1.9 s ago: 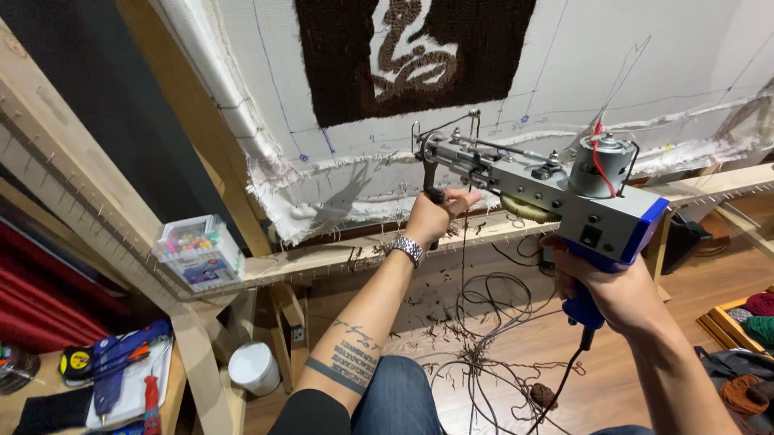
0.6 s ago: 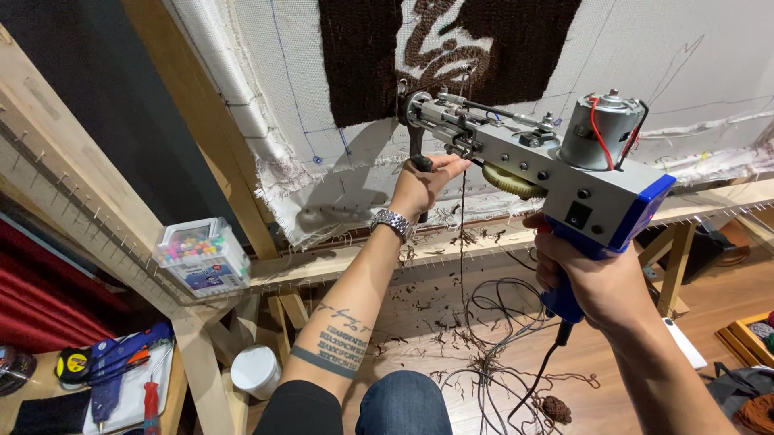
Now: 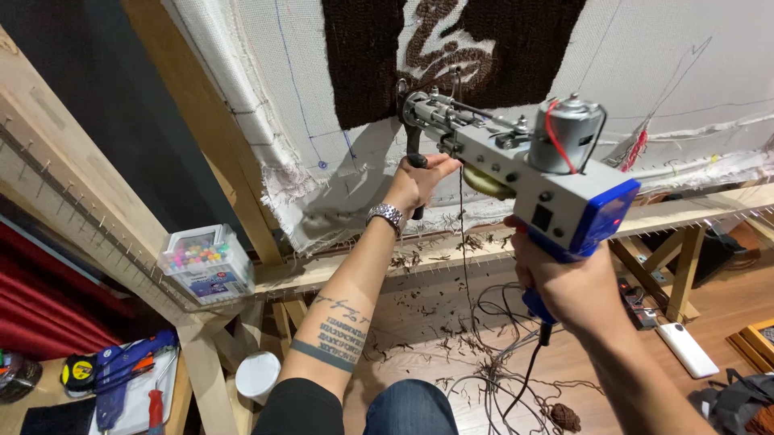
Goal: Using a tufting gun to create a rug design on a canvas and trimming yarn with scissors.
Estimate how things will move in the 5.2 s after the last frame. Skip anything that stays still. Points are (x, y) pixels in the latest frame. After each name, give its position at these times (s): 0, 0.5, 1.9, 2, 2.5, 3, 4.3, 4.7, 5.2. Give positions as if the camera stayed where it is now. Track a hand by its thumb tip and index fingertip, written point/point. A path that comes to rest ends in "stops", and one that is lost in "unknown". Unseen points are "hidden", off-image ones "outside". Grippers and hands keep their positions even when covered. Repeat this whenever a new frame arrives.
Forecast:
silver and blue tufting gun: (536, 179) (504, 183) (584, 183) (601, 183) (629, 185) (576, 176) (494, 176) (493, 166) (500, 156)
left hand: (459, 161)/(448, 158) (437, 157)/(431, 152) (469, 174)/(484, 165) (474, 165)/(487, 167) (489, 169)/(500, 163) (472, 184)/(477, 191) (438, 157)/(434, 153) (435, 149)/(433, 142) (434, 140)/(430, 134)
right hand: (513, 236)/(512, 233) (472, 229)/(466, 226) (559, 251)/(549, 228) (568, 253)/(557, 227) (603, 259)/(580, 228) (556, 242)/(545, 225) (472, 231)/(466, 218) (463, 219)/(468, 211) (472, 208)/(474, 202)

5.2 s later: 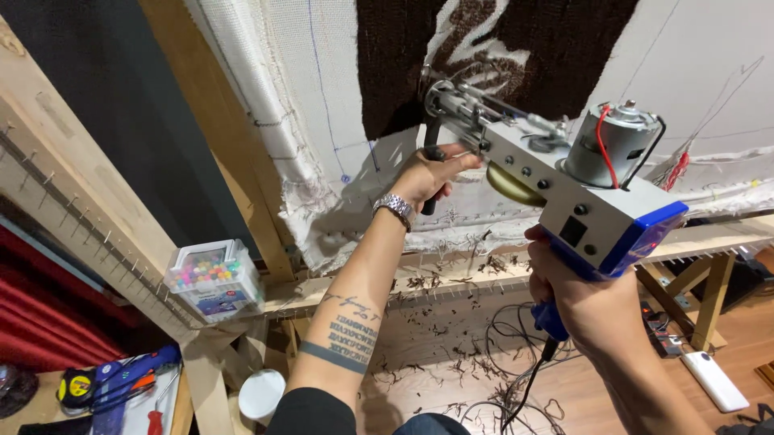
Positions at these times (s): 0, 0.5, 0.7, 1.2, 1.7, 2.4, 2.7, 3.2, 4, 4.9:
silver and blue tufting gun: (562, 184) (677, 224) (746, 239) (773, 283) (698, 278) (710, 293) (710, 300) (694, 311) (716, 326) (695, 305)
left hand: (479, 161)/(468, 153) (522, 198)/(528, 200) (550, 199)/(557, 199) (459, 122)/(450, 81) (451, 92)/(447, 68) (445, 94)/(445, 93) (433, 111)/(432, 117) (454, 104)/(453, 81) (462, 142)/(453, 116) (533, 258)/(518, 269)
right hand: (535, 247)/(537, 240) (650, 300)/(631, 268) (700, 326)/(677, 286) (739, 354)/(709, 318) (677, 343)/(660, 325) (689, 363)/(670, 331) (689, 373)/(662, 335) (677, 386)/(648, 351) (699, 416)/(671, 372) (680, 395)/(662, 375)

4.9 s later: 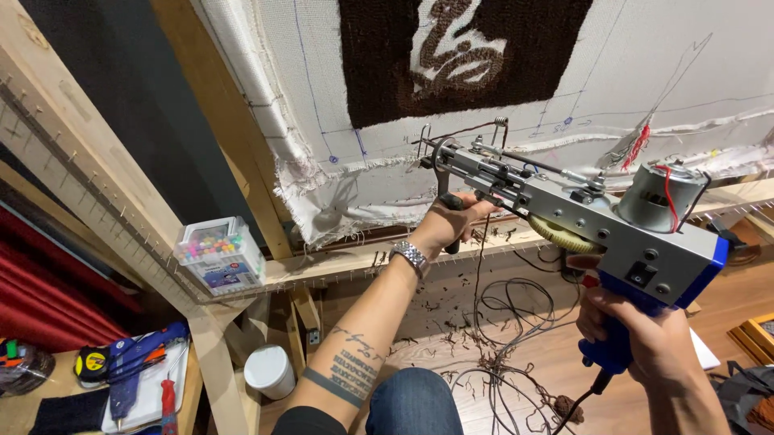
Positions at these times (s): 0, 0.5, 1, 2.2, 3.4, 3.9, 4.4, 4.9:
silver and blue tufting gun: (608, 230) (617, 237) (609, 222) (561, 161) (542, 160) (497, 171) (499, 164) (495, 160)
left hand: (492, 207)/(480, 217) (496, 229)/(490, 233) (507, 218)/(508, 214) (486, 156)/(485, 152) (476, 152)/(473, 152) (443, 156)/(439, 145) (442, 148)/(436, 141) (437, 139)/(435, 135)
right hand: (593, 295)/(583, 284) (602, 302)/(583, 281) (590, 287)/(573, 263) (539, 215)/(534, 195) (520, 211)/(520, 192) (472, 217)/(475, 223) (471, 210)/(469, 202) (469, 207)/(470, 199)

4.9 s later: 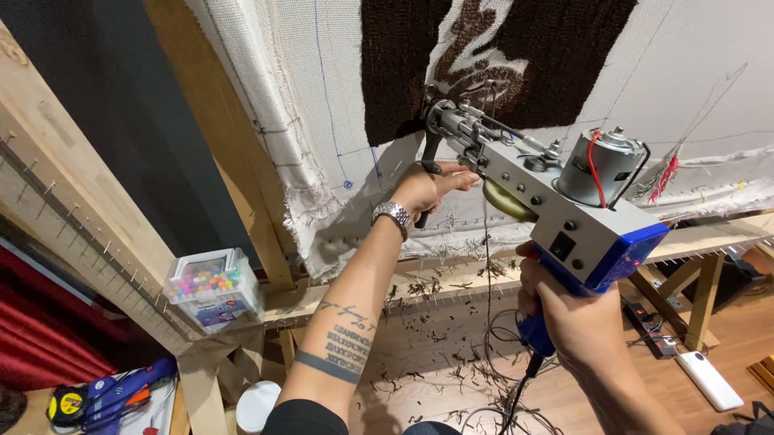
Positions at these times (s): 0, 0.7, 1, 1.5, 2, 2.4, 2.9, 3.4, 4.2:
silver and blue tufting gun: (550, 205) (559, 198) (563, 198) (637, 220) (746, 252) (677, 223) (655, 213) (646, 217) (592, 203)
left hand: (476, 176)/(467, 169) (480, 172)/(467, 163) (480, 169)/(467, 161) (510, 205)/(520, 185) (567, 213)/(573, 215) (533, 233)/(527, 228) (516, 231)/(514, 230) (514, 228)/(513, 228) (508, 188)/(505, 190)
right hand: (528, 267)/(527, 256) (531, 258)/(524, 245) (538, 256)/(529, 246) (616, 289)/(599, 263) (714, 329)/(678, 283) (663, 300)/(648, 270) (643, 286)/(621, 257) (632, 289)/(619, 264) (586, 271)/(577, 249)

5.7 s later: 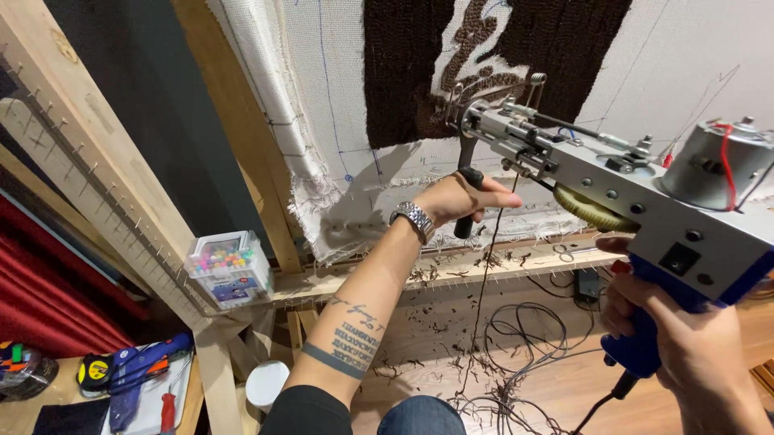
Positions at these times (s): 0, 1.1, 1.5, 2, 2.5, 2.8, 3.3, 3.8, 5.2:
silver and blue tufting gun: (647, 205) (565, 178) (572, 171) (538, 182) (543, 175) (583, 184) (650, 200) (620, 194) (538, 178)
left hand: (515, 203)/(515, 202) (495, 185)/(496, 179) (495, 172)/(491, 168) (475, 165)/(469, 162) (481, 156)/(480, 156) (493, 172)/(502, 170) (515, 188)/(515, 194) (506, 185)/(513, 189) (478, 160)/(480, 167)
right hand: (614, 277)/(598, 247) (552, 236)/(551, 221) (543, 233)/(530, 220) (514, 224)/(513, 227) (522, 220)/(516, 216) (564, 234)/(555, 214) (622, 269)/(600, 239) (593, 252)/(581, 227) (520, 223)/(515, 220)

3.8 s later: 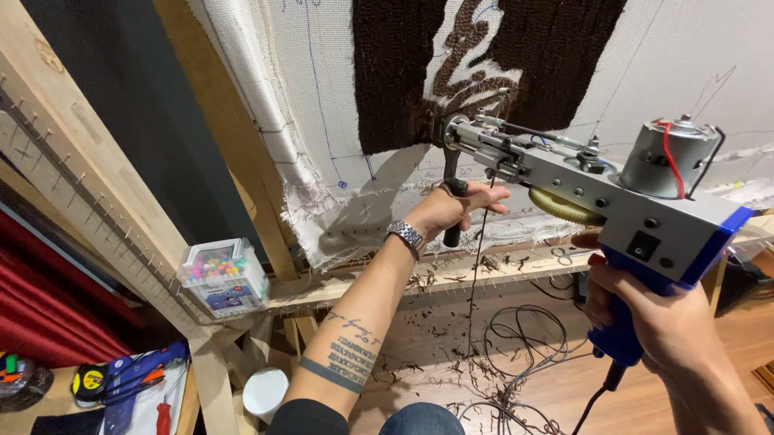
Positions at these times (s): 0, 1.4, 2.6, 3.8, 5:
silver and blue tufting gun: (617, 203) (532, 185) (628, 205) (549, 170) (604, 187)
left hand: (499, 193)/(507, 196) (472, 166)/(474, 172) (503, 194)/(514, 195) (486, 170)/(485, 166) (488, 175)/(501, 176)
right hand: (589, 264)/(576, 238) (514, 232)/(508, 229) (605, 269)/(592, 242) (537, 222)/(530, 214) (582, 249)/(576, 229)

